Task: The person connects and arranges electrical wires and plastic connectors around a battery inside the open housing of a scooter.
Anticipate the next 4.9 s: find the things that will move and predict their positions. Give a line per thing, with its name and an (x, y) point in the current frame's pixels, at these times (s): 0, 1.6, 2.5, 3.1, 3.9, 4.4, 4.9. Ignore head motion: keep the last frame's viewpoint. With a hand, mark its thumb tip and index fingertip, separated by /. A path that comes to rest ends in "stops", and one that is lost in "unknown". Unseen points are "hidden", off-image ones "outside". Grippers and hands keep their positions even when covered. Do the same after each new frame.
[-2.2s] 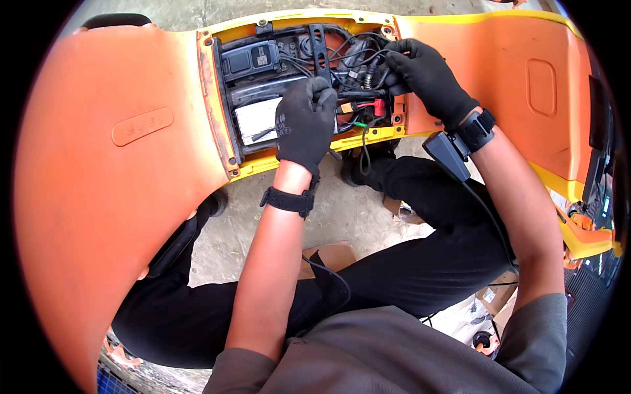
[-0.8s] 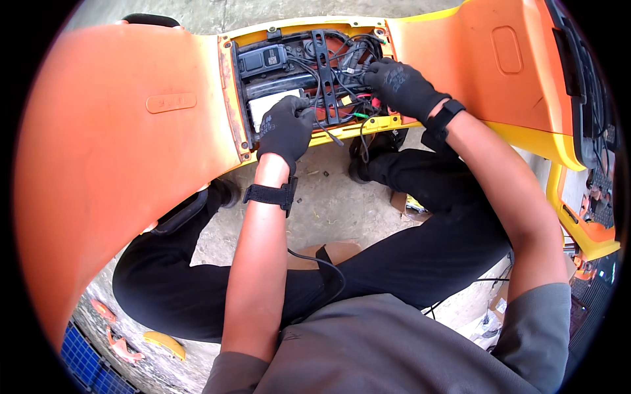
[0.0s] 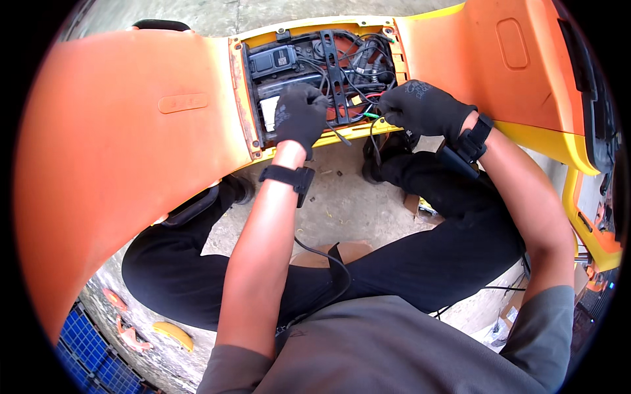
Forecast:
black cable with round plug: (317, 97) (295, 67) (267, 54) (271, 57) (264, 58) (263, 61) (284, 104)
left hand: (322, 98)/(317, 96) (291, 67)/(295, 61) (268, 50)/(272, 44) (273, 56)/(283, 49) (265, 60)/(272, 53) (265, 66)/(271, 61) (272, 84)/(270, 83)
right hand: (391, 116)/(392, 112) (370, 70)/(357, 62) (353, 73)/(350, 77) (350, 69)/(346, 72) (350, 70)/(346, 75) (346, 74)/(344, 75) (316, 91)/(310, 88)

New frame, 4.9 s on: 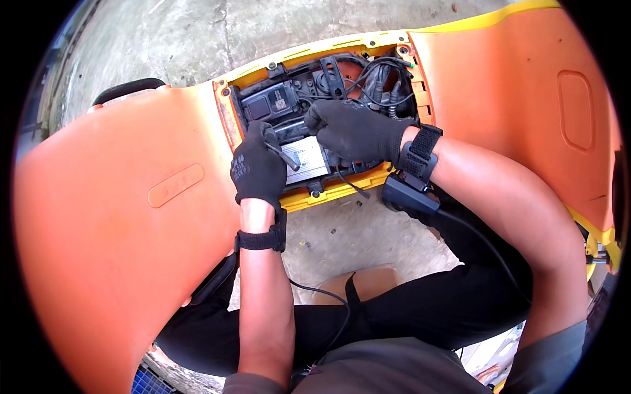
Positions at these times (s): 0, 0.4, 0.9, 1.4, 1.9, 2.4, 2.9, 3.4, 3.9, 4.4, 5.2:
black cable with round plug: (287, 159) (274, 165) (297, 124) (316, 111) (324, 110) (306, 117) (287, 126) (286, 134) (286, 131) (298, 120) (304, 122)
left hand: (270, 132)/(267, 129) (270, 112)/(276, 96) (292, 130)/(294, 129) (302, 117)/(297, 120) (310, 110)/(311, 108) (328, 104)/(328, 102) (282, 134)/(283, 124) (280, 147)/(280, 138) (281, 148)/(281, 141) (303, 133)/(303, 110) (300, 128)/(298, 124)
right hand: (321, 137)/(314, 131) (336, 124)/(335, 124) (371, 122)/(356, 118) (361, 133)/(344, 110) (344, 129)/(339, 116) (361, 113)/(354, 109) (366, 99)/(359, 93) (362, 103)/(356, 96) (355, 96)/(353, 92) (357, 101)/(355, 101) (385, 99)/(383, 92)

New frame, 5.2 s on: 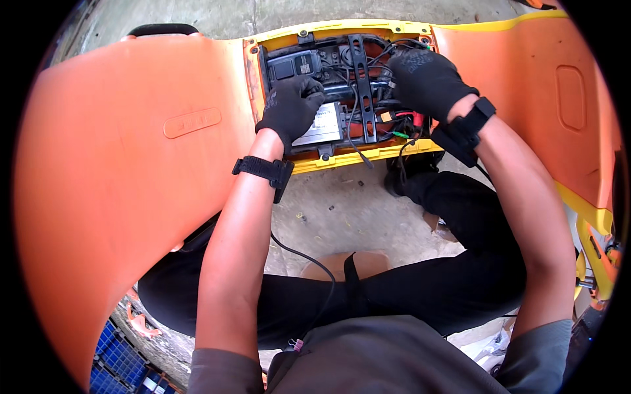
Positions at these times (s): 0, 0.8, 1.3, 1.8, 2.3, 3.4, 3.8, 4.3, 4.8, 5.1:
black harness cable with round socket: (390, 61) (375, 33) (325, 89) (324, 92) (327, 88) (324, 96) (326, 95) (329, 97) (333, 97) (335, 97)
left hand: (318, 97)/(317, 92) (322, 96)/(319, 87) (316, 102)/(315, 90) (317, 101)/(317, 86) (314, 101)/(316, 86) (307, 105)/(310, 89) (313, 105)/(312, 91) (317, 106)/(318, 91) stops
right hand: (403, 81)/(402, 75) (367, 27)/(375, 30) (341, 92)/(327, 79) (336, 88)/(324, 83) (338, 89)/(330, 79) (330, 91)/(328, 81) (336, 87)/(337, 83) (340, 90)/(344, 87) (342, 93)/(347, 90) (344, 95)/(349, 90)

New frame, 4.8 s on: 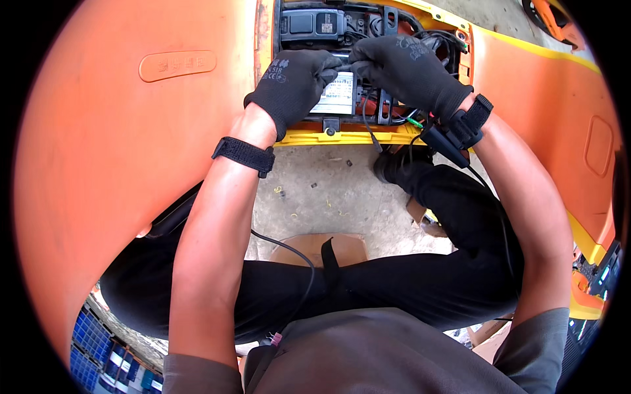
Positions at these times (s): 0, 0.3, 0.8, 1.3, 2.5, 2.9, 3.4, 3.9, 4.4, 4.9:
right hand: (362, 65)/(367, 62) (362, 67)/(368, 63) (363, 67)/(363, 59) (362, 65)/(363, 65) (358, 71)/(359, 68) (361, 69)/(359, 59) (365, 66)/(353, 56) (358, 71)/(362, 66) (352, 65)/(355, 64) (352, 68)/(350, 65)

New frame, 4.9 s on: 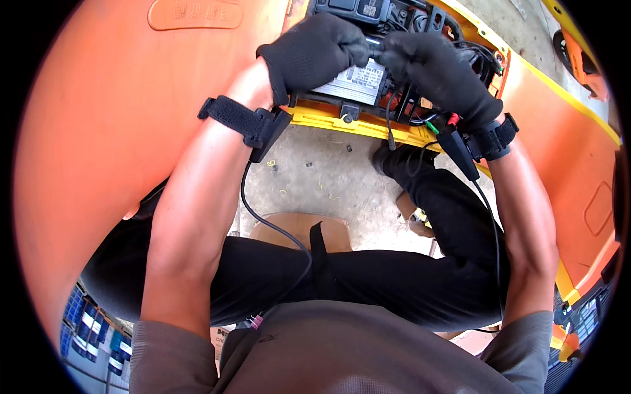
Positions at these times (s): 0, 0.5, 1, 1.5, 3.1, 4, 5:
black harness cable with round socket: (380, 54) (402, 46) (403, 59) (391, 57) (387, 55) (387, 53) (382, 62)
left hand: (361, 51)/(363, 51) (357, 54)/(361, 45) (360, 50)/(367, 44) (346, 53)/(365, 40) (358, 54)/(365, 39) (360, 55)/(366, 41) (361, 59)/(363, 56)
right hand: (387, 59)/(385, 54) (414, 53)/(404, 36) (408, 66)/(394, 46) (397, 65)/(391, 45) (404, 59)/(400, 43) (402, 61)/(402, 45) (394, 69)/(391, 53)

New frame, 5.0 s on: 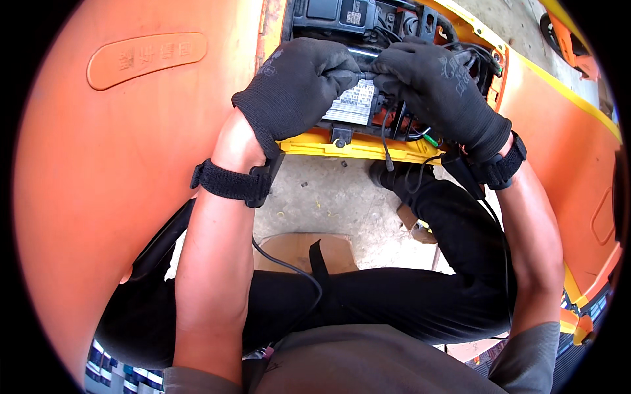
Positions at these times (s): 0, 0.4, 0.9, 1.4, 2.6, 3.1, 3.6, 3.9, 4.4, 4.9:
black cable with round plug: (360, 75) (359, 75) (353, 61) (351, 49) (348, 51) (341, 54) hidden hidden hidden hidden
black harness cable with round socket: (372, 76) (368, 76) (377, 58) (367, 50) (369, 50) (362, 49) hidden hidden hidden hidden
black cable with blue-tipped connector: (388, 162) (388, 162) (388, 162) (388, 162) (388, 162) (369, 152) (417, 112) (411, 88) (384, 43) (396, 52)
left hand: (348, 75)/(350, 70) (349, 75)/(352, 68) (344, 70)/(350, 59) (336, 60)/(333, 54) (343, 47)/(335, 45) (354, 143)/(377, 129) (407, 118)/(417, 99) (385, 98)/(387, 79) (367, 48)/(365, 45) (373, 50)/(375, 46)
right hand: (386, 83)/(381, 65) (378, 80)/(375, 64) (404, 66)/(391, 41) (482, 192)/(484, 162) (499, 257)/(512, 230) (504, 231)/(512, 206) (497, 229)/(503, 202) (497, 221)/(499, 199) (461, 198)/(462, 180) (409, 96)/(404, 77)

